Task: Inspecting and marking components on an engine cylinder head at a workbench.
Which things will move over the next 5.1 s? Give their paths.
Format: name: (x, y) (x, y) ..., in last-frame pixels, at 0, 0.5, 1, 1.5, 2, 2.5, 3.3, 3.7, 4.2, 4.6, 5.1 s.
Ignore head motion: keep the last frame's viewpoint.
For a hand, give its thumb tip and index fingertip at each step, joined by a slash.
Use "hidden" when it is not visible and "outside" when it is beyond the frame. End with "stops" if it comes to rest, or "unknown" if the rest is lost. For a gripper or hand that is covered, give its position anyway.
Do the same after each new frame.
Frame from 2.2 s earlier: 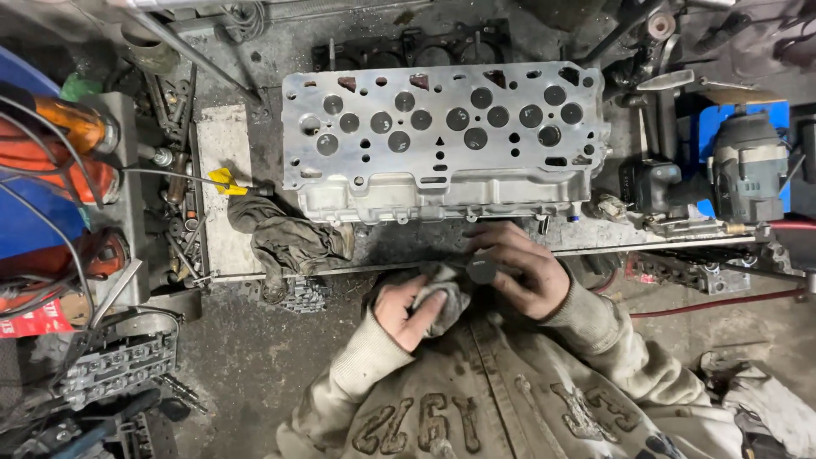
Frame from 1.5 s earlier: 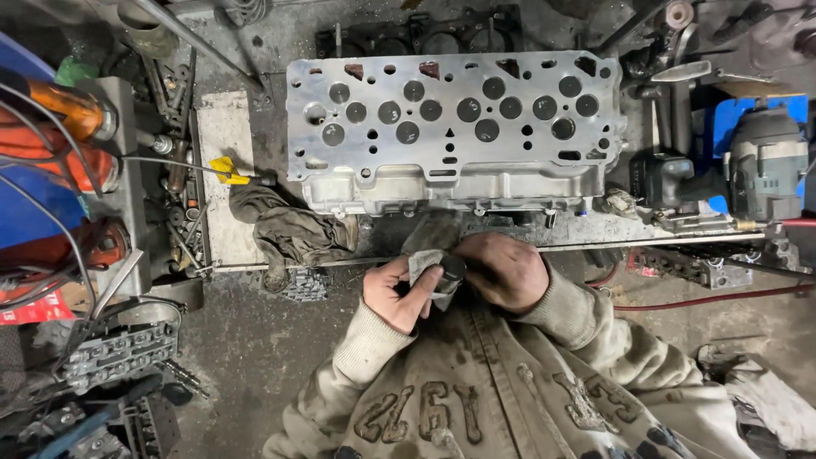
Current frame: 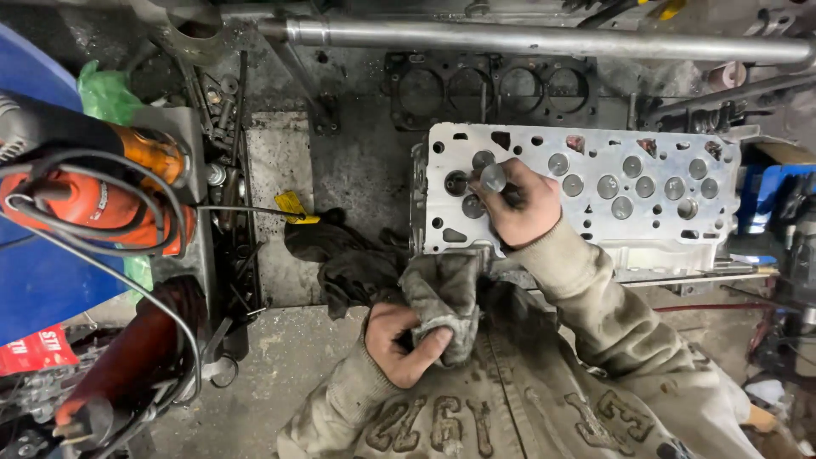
small grey wiping rag: (445, 300) (448, 293) (503, 400) (504, 366) (527, 365) (574, 353) (640, 323) (627, 316) (638, 324) (622, 341) (632, 371)
engine valve: (492, 179) (468, 184) (447, 186) stops
engine valve: hidden hidden hidden (565, 342) (550, 353) (607, 348) (734, 232) (711, 228) (695, 219) stops
Sharpie paint marker: hidden hidden hidden hidden hidden hidden hidden hidden hidden (690, 273) (615, 222)
left hand: (446, 333)/(448, 326) (469, 356)/(460, 344) (523, 434)/(498, 423) (516, 382)/(514, 371) (541, 367)/(533, 360) (601, 364)/(594, 347) (679, 324)/(662, 320) (666, 324)/(643, 319) (678, 337)/(656, 330) (643, 359)/(620, 355) (659, 402)/(637, 390)
right hand: (477, 184)/(492, 178) (457, 205)/(488, 176) (488, 374)/(466, 372) (582, 357)/(583, 342) (569, 354)/(568, 347) (617, 355)/(627, 343) (717, 233)/(729, 228) (699, 230)/(713, 222) (673, 270)/(694, 234) (670, 286)/(675, 280) (581, 246)/(590, 240)

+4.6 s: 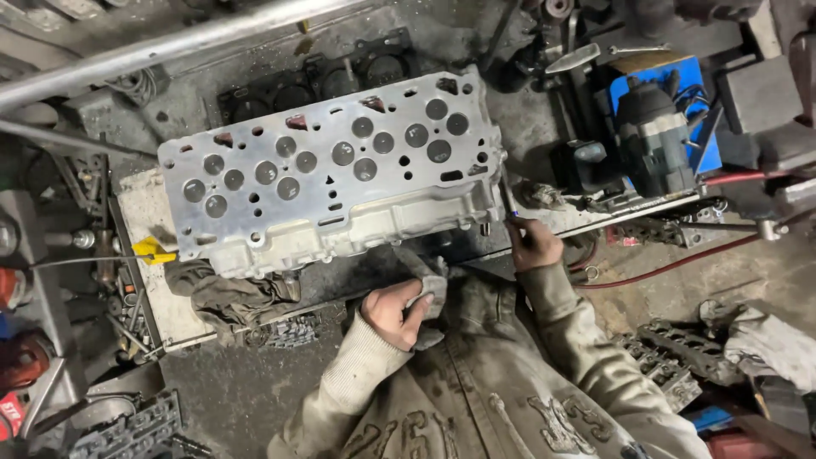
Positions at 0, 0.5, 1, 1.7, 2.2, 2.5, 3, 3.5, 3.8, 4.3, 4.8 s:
small grey wiping rag: (426, 288) (431, 309) (430, 316) (367, 347) (313, 272) stops
long steel forceps: hidden hidden hidden (404, 292) (152, 111) (158, 88) (187, 97) (196, 160) (250, 238) (414, 229) (528, 160)
Sharpie paint marker: (507, 200) (496, 179) (492, 175) (491, 205) stops
left hand: (427, 298)/(411, 302) (443, 338)/(434, 333) (427, 346)/(419, 331) (340, 377)/(343, 358) (276, 318)/(273, 298) (183, 258)/(177, 246) (195, 197)/(179, 177) (217, 292)/(203, 284) (244, 357)/(228, 353) (304, 348)/(295, 342) (356, 288)/(338, 253)
right hand: (513, 221)/(518, 214) (480, 214)/(490, 206) (486, 215)/(496, 208) (364, 340)/(360, 336) (154, 166)/(172, 153) (157, 153)/(163, 138) (183, 153)/(188, 143) (204, 225)/(217, 234) (255, 279)/(259, 291) (391, 288)/(398, 281) (499, 205)/(516, 202)

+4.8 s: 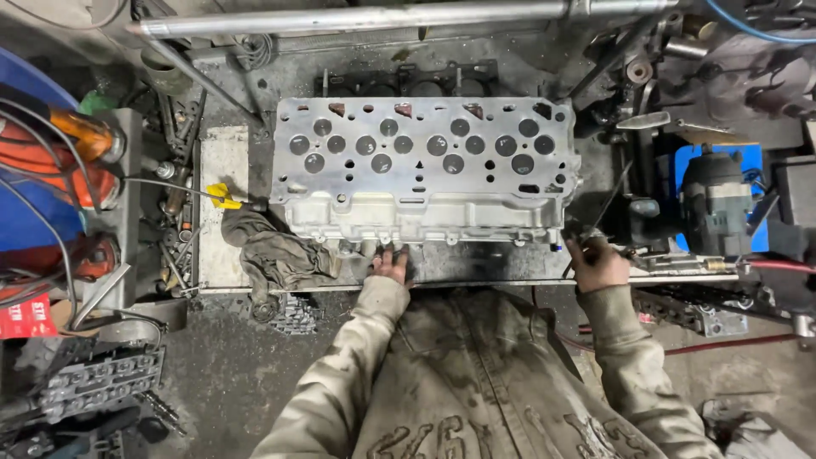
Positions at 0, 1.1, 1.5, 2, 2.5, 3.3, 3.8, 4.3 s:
Sharpie paint marker: (553, 237) (553, 237) (553, 237) (553, 237) (553, 237) (591, 247) (403, 236) (365, 162)
grey marker cap: hidden hidden hidden hidden hidden (592, 225) (369, 227) (337, 186)
left hand: (411, 284)/(404, 247) (335, 154)/(276, 86) (376, 188)/(350, 120) (373, 174)/(348, 127) (368, 180)/(349, 134) (362, 186)/(342, 141) (374, 240)/(370, 202) (333, 187)/(336, 182)
right hand: (569, 242)/(584, 245) (551, 148)/(607, 84) (530, 162)/(581, 97) (565, 170)/(579, 136) (577, 237)/(585, 230) (603, 253)/(588, 236) (419, 222)/(416, 223) (349, 172)/(350, 180)

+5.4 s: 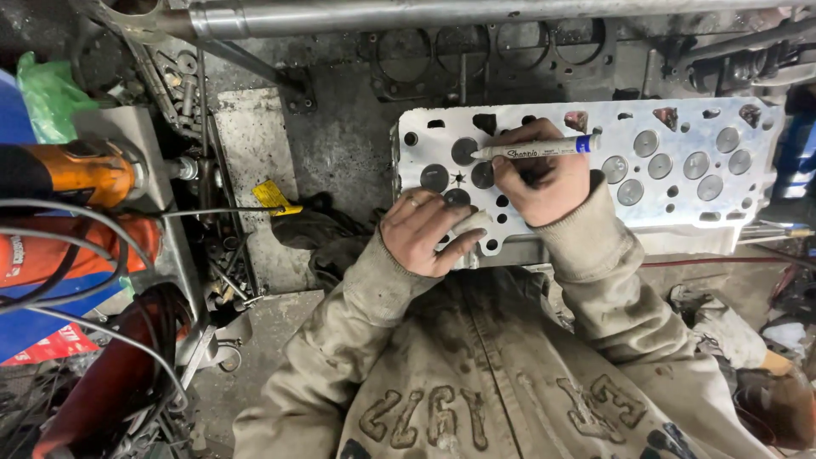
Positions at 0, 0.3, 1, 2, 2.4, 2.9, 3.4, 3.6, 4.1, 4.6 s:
Sharpie paint marker: (535, 149) (532, 147) (558, 188) (544, 197) (653, 171) (610, 180) (609, 180) (608, 181) (636, 194) (623, 193)
grey marker cap: (472, 223) (469, 223) (468, 216) (475, 224) (513, 233) (555, 202) (557, 199) (555, 201) (559, 225) (561, 220)
left hand: (477, 234)/(466, 208) (476, 234)/(463, 209) (484, 238)/(479, 213) (479, 236)/(469, 214) (506, 247)/(501, 218) (551, 213)/(534, 196) (551, 213)/(531, 197) (547, 216)/(528, 198) (551, 237)/(543, 216) (553, 232)/(539, 210)
right hand: (498, 160)/(504, 146) (498, 159)/(503, 144) (514, 186)/(526, 171) (500, 195)/(511, 182) (603, 155)/(616, 145) (569, 166)/(582, 157) (569, 165)/(584, 159) (570, 166)/(587, 160) (600, 180)/(606, 166) (579, 182)/(593, 171)

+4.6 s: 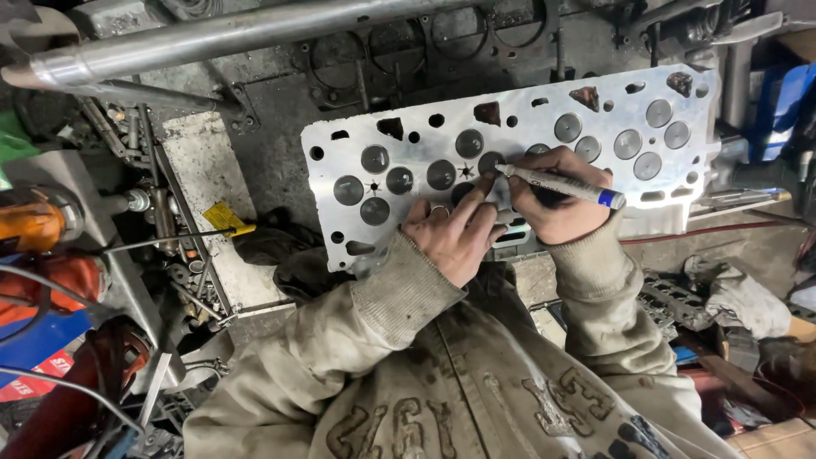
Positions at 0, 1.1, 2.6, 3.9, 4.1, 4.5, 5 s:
Sharpie paint marker: (561, 185) (646, 148) (653, 171) (723, 138) (730, 134) (733, 134) (751, 136)
grey marker cap: (505, 218) (571, 206) hidden (640, 179) hidden hidden hidden
left hand: (499, 231)/(480, 210) (566, 210)/(536, 188) (547, 218)/(547, 192) (632, 195)/(616, 164) (635, 192)/(628, 159) (638, 188)/(630, 166) (630, 194)/(626, 165)
right hand: (516, 178)/(528, 165) (599, 142)/(609, 137) (598, 170)/(611, 160) (667, 137)/(684, 122) (674, 128)/(687, 119) (679, 132)/(692, 122) (695, 133)/(710, 123)

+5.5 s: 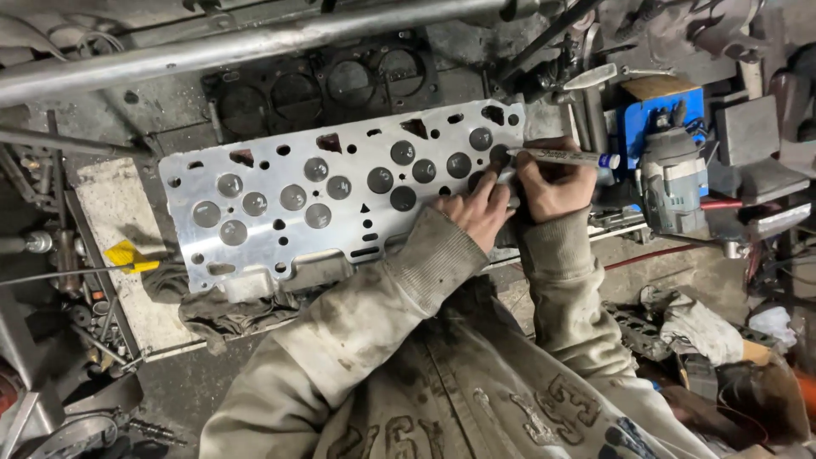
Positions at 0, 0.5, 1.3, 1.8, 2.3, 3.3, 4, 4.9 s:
aluminium cylinder head: (351, 198) (351, 198) (351, 198) (351, 198) (351, 198) (387, 194) (426, 193) (396, 198)
Sharpie paint marker: (564, 157) (567, 155) (584, 194) (557, 263) (581, 278) hidden hidden hidden
grey marker cap: hidden hidden (503, 206) (495, 276) (524, 260) hidden hidden hidden
left hand: (509, 215)/(499, 186) (504, 219)/(494, 191) (502, 222)/(488, 201) (490, 292)/(486, 265) (442, 341)/(430, 301) (221, 286)/(195, 275) (208, 189)/(239, 178) (159, 266)/(185, 208)
right hand: (523, 155)/(531, 146) (523, 157)/(530, 148) (549, 196)/(549, 187) (563, 276)/(520, 256) (569, 276)/(564, 268) (544, 196)/(542, 194) (532, 71)/(512, 83) (540, 105)/(509, 106)

